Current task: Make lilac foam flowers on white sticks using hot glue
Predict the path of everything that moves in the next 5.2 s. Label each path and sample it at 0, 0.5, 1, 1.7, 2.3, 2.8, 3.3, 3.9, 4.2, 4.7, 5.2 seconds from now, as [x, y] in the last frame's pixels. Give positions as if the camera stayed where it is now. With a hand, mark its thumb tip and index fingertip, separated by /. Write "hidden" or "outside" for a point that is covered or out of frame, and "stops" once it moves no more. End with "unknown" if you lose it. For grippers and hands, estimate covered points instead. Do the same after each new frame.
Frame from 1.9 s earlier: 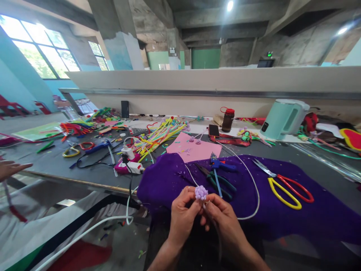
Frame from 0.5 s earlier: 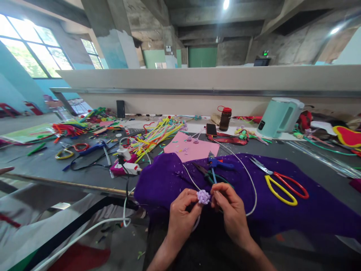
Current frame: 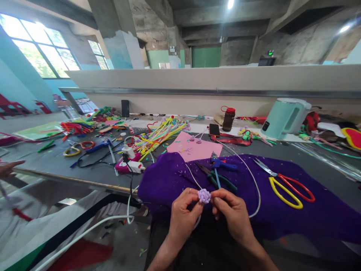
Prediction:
lilac flower on a pale stem: [204, 196] [207, 230] [211, 227] [196, 217] [152, 198] [162, 199] [175, 192] [189, 193] stops
left hand: [202, 201]/[206, 205] [208, 234]/[210, 238] [211, 231]/[213, 236] [201, 222]/[204, 222] [160, 204]/[158, 201] [170, 204]/[169, 203] [180, 198]/[183, 199] [189, 199]/[191, 202] [189, 200]/[191, 202] [188, 201]/[189, 198] [189, 200]/[190, 199]
right hand: [214, 198]/[210, 200] [214, 202]/[212, 203] [204, 200]/[202, 206] [257, 149]/[265, 160] [267, 132]/[272, 137] [252, 139]/[252, 139] [250, 144]/[248, 144] [224, 190]/[222, 192] [220, 202]/[220, 205] [264, 197]/[258, 199] [271, 182]/[268, 184]

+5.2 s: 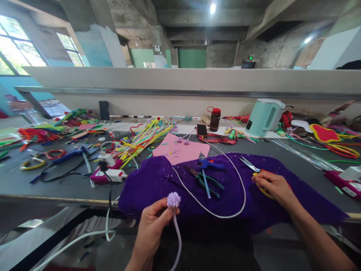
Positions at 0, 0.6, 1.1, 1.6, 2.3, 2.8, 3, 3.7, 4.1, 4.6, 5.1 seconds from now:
lilac flower on a pale stem: [174, 200] [169, 202] [172, 203] [171, 203] [170, 203] [173, 204] [171, 204] [172, 203] [170, 202] [161, 196] [165, 201]
green-handled long-nose pliers: [201, 178] [201, 178] [201, 178] [201, 178] [201, 178] [201, 178] [205, 178] [223, 212] [224, 210] [216, 222] [208, 235]
blue hot glue gun: [207, 163] [207, 163] [206, 164] [206, 157] [196, 155] stops
left hand: [175, 208]/[176, 206] [173, 209]/[173, 208] [174, 209]/[176, 210] [173, 209]/[175, 209] [171, 210]/[173, 209] [174, 210]/[177, 211] [172, 210]/[175, 211] [174, 209]/[176, 210] [172, 207]/[175, 208] [165, 202]/[168, 203] [166, 208]/[166, 212]
right hand: [255, 179]/[252, 181] [204, 178]/[208, 181] [213, 171]/[213, 170] [212, 161]/[212, 159] [202, 163]/[204, 161] [209, 188]/[209, 187] [214, 183]/[215, 186] [250, 242]/[231, 240] [250, 248]/[222, 230] unknown

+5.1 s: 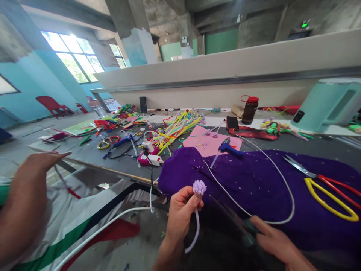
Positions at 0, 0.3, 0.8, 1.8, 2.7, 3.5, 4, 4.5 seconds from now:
lilac flower on a pale stem: [199, 187] [202, 190] [206, 194] [207, 197] [206, 194] [208, 196] [209, 198] [204, 190]
green-handled long-nose pliers: [247, 231] [245, 231] [246, 234] hidden [246, 238] [245, 239] hidden hidden
left hand: [201, 194]/[201, 197] [202, 197]/[202, 200] [205, 201]/[206, 203] [204, 203]/[206, 206] [203, 200]/[205, 205] [205, 202]/[207, 206] [205, 203]/[208, 207] [202, 197]/[203, 202]
right hand: outside/[249, 261] outside/[259, 267] outside/[252, 253] unknown

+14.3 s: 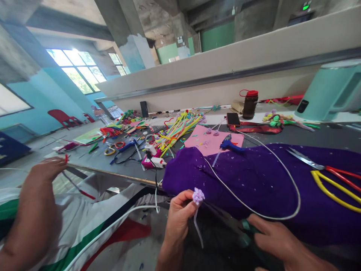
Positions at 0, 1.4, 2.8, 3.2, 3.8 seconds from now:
right hand: outside [270, 266]/[265, 266] outside/[249, 246] [263, 269]/outside unknown

